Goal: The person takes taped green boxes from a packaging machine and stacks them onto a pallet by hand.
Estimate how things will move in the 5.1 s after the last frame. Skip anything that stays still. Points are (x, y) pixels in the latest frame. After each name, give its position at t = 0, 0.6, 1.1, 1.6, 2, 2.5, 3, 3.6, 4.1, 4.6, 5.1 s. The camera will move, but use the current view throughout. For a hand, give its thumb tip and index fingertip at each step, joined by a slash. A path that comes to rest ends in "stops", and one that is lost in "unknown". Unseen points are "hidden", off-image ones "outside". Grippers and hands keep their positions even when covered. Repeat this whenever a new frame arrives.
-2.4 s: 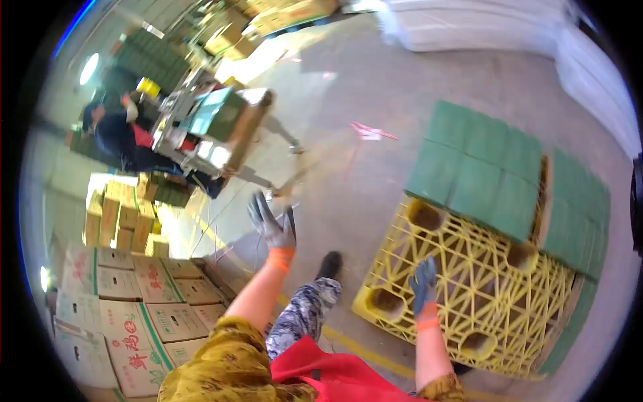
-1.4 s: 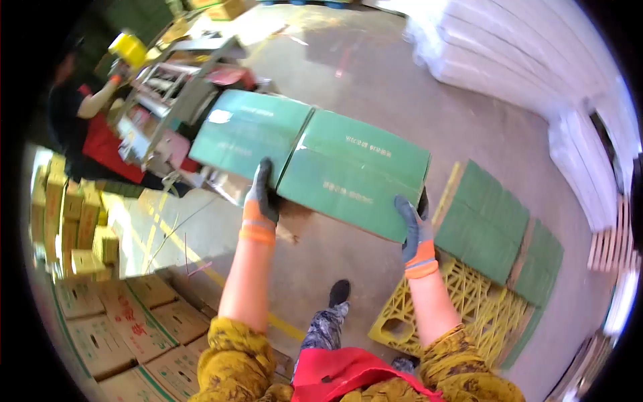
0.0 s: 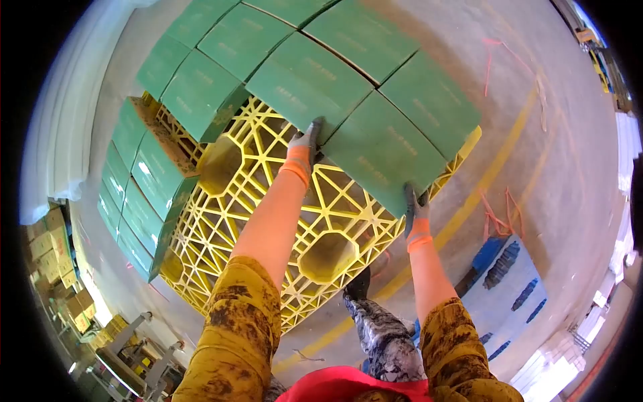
green taped box: (385, 151) (368, 158) stops
green taped box: hidden (116, 381) (116, 381) (114, 378) (106, 374) (152, 368) (332, 251) (327, 212) (294, 236) stops
green taped box: hidden hidden (118, 400) (115, 394) (108, 391) (109, 362) (239, 186) (240, 156) stops
left hand: (317, 121)/(313, 129) (178, 377)/(177, 373) outside (128, 400)/(128, 395) (116, 393)/(116, 386) (131, 376)/(134, 365) (246, 223)/(250, 213) (254, 206)/(258, 208) (165, 401)/(167, 394) (126, 401)/(128, 397) (118, 393)/(117, 387)
right hand: (409, 190)/(415, 181) (215, 326)/(222, 310) (118, 385)/(116, 371) (111, 385)/(109, 374) (104, 378)/(103, 370) (178, 392)/(177, 374) (362, 286)/(366, 271) (358, 247)/(368, 237) (179, 357)/(183, 345) (112, 380)/(113, 373) (117, 378)/(117, 369)

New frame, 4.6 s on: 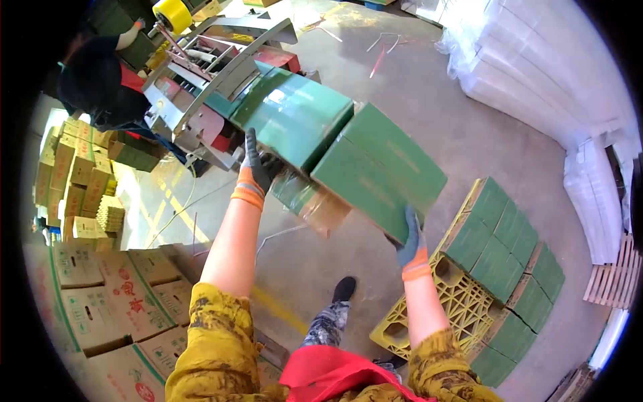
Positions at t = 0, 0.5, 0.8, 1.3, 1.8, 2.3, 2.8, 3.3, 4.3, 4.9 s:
green taped box: (380, 171) (459, 249) (474, 348) (452, 361) (453, 350) stops
green taped box: (293, 116) (404, 178) (476, 297) (481, 331) (479, 319) (483, 317) stops
left hand: (252, 133)/(265, 146) (369, 202)/(372, 195) (458, 304)/(449, 293) (475, 328)/(470, 322) (472, 314)/(469, 309) (476, 313)/(473, 308) (391, 320)/(390, 318) (231, 202)/(237, 198) (218, 163)/(229, 165) (234, 120)/(252, 122)
right hand: (411, 214)/(404, 205) (469, 295)/(464, 285) (459, 370)/(458, 364) (435, 375)/(434, 372) (434, 362)/(433, 361) (438, 360)/(436, 359) (422, 350)/(420, 347) (397, 242)/(396, 236) (381, 205)/(390, 204) (369, 185)/(384, 186)

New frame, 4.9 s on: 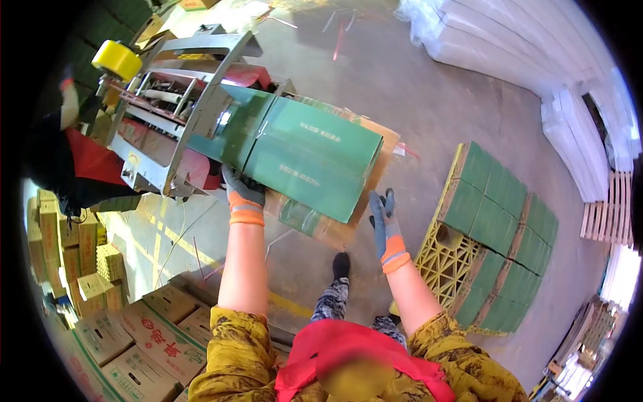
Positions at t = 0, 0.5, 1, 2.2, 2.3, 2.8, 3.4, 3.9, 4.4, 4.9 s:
green taped box: (313, 159) (370, 162) (456, 286) (451, 297) stops
green taped box: (229, 126) (298, 134) (466, 241) (468, 262) stops
green taped box: hidden hidden hidden hidden hidden (274, 140) (274, 140) (325, 163) (321, 155) (419, 256)
green taped box: hidden hidden hidden hidden hidden hidden hidden (244, 124) (247, 121) (377, 193)
left hand: (223, 161)/(240, 155) (288, 156)/(306, 159) (438, 265)/(437, 256) (449, 271)/(449, 261) (442, 276)/(439, 266) (302, 261)/(300, 256) (214, 192)/(221, 188) (230, 144)/(251, 140) (242, 144)/(259, 143) (359, 228)/(367, 219)
right hand: (376, 198)/(386, 191) (403, 196)/(410, 184) (454, 317)/(454, 306) (433, 315)/(432, 316) (430, 318)/(430, 318) (397, 277)/(391, 274) (394, 212)/(398, 207) (366, 188)/(380, 183) (361, 184)/(383, 172) (440, 292)/(445, 274)

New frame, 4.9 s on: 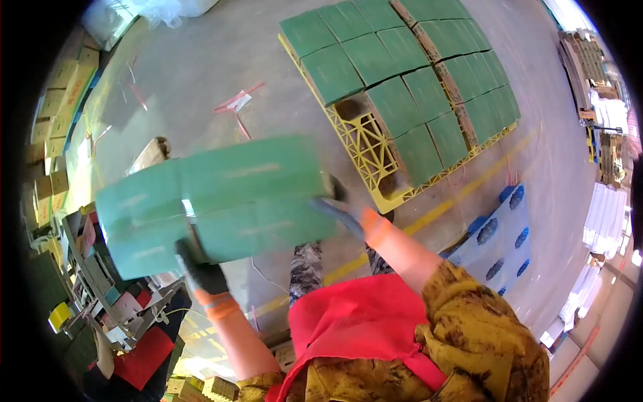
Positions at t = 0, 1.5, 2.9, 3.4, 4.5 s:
green taped box: (256, 196) (386, 175) stops
green taped box: (146, 221) (357, 124) stops
green taped box: hidden hidden (145, 373) (131, 305) (123, 329)
green taped box: hidden hidden (114, 262) (162, 180) (106, 175)
left hand: (178, 247)/(185, 227) (332, 172)/(331, 172) (196, 360)/(203, 359) (174, 301)/(180, 298) (182, 332)/(192, 321)
right hand: (315, 204)/(312, 175) (393, 204)/(395, 201) (105, 258)/(97, 229) (159, 163)/(150, 144) (85, 165)/(93, 155)

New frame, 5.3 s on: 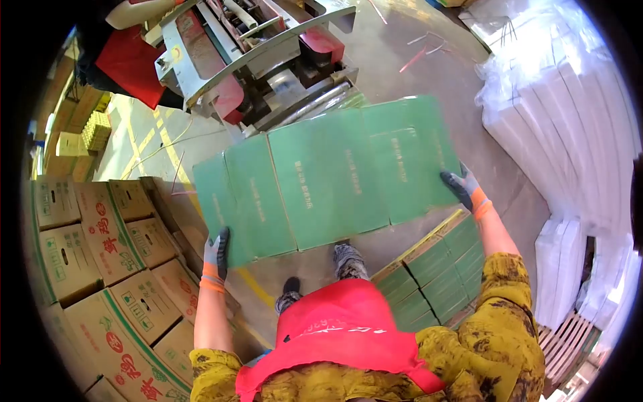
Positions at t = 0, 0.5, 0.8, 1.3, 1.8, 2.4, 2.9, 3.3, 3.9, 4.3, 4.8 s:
green taped box: (244, 201) (280, 304) (379, 340) (454, 358) (467, 337) (459, 346) (463, 369) stops
green taped box: (412, 159) (390, 363) outside outside (419, 391) (421, 391) (425, 387) stops
green taped box: (328, 179) (342, 336) (375, 377) (428, 382) (438, 366) (436, 369) (443, 369) stops
green taped box: hidden hidden hidden hidden hidden hidden (359, 173) (359, 173) (317, 248) (225, 224) (291, 253)
green taped box: hidden hidden hidden hidden hidden hidden hidden hidden (302, 101) (302, 101) (368, 203)
left hand: (222, 231)/(226, 226) (242, 311)/(238, 289) (368, 344)/(376, 326) (467, 360)/(470, 355) (475, 345)/(477, 338) (467, 352)/(469, 348) (423, 365)/(439, 358) (376, 240)/(397, 225) (288, 272)/(270, 249) (210, 258)/(219, 244) (268, 270)/(274, 264)
right hand: (443, 176)/(445, 160) (389, 377)/(401, 366) outside outside/(388, 401) (408, 390)/(405, 389) (409, 389)/(404, 388) (388, 396)/(390, 396) (406, 343)/(411, 337) (355, 280)/(363, 247) (343, 91)/(370, 78) (402, 221)/(412, 192)

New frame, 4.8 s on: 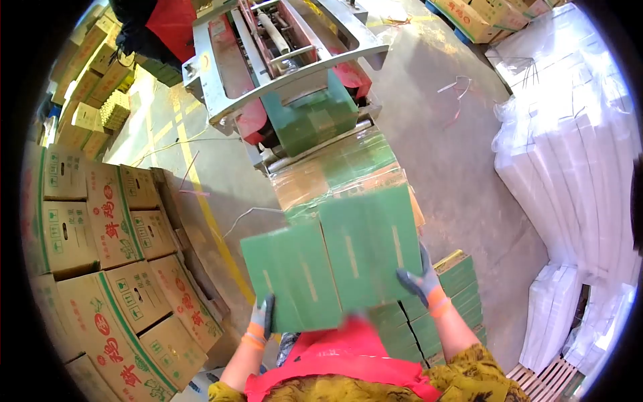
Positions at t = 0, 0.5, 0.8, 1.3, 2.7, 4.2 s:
green taped box: (291, 278) (247, 202) (261, 218) (251, 232) (429, 366) hidden
green taped box: (372, 246) (426, 124) (415, 166) (433, 175) outside hidden
green taped box: (311, 116) (311, 116) (311, 116) (311, 116) outside hidden
left hand: (268, 292)/(274, 286) (223, 226)/(238, 221) (240, 240)/(247, 240) (226, 255)/(236, 252) (442, 376)/(443, 369) (367, 282)/(378, 256)
right hand: (401, 268)/(415, 239) (457, 146)/(450, 140) (446, 183)/(442, 171) (466, 192)/(461, 182) outside (427, 290)/(425, 271)

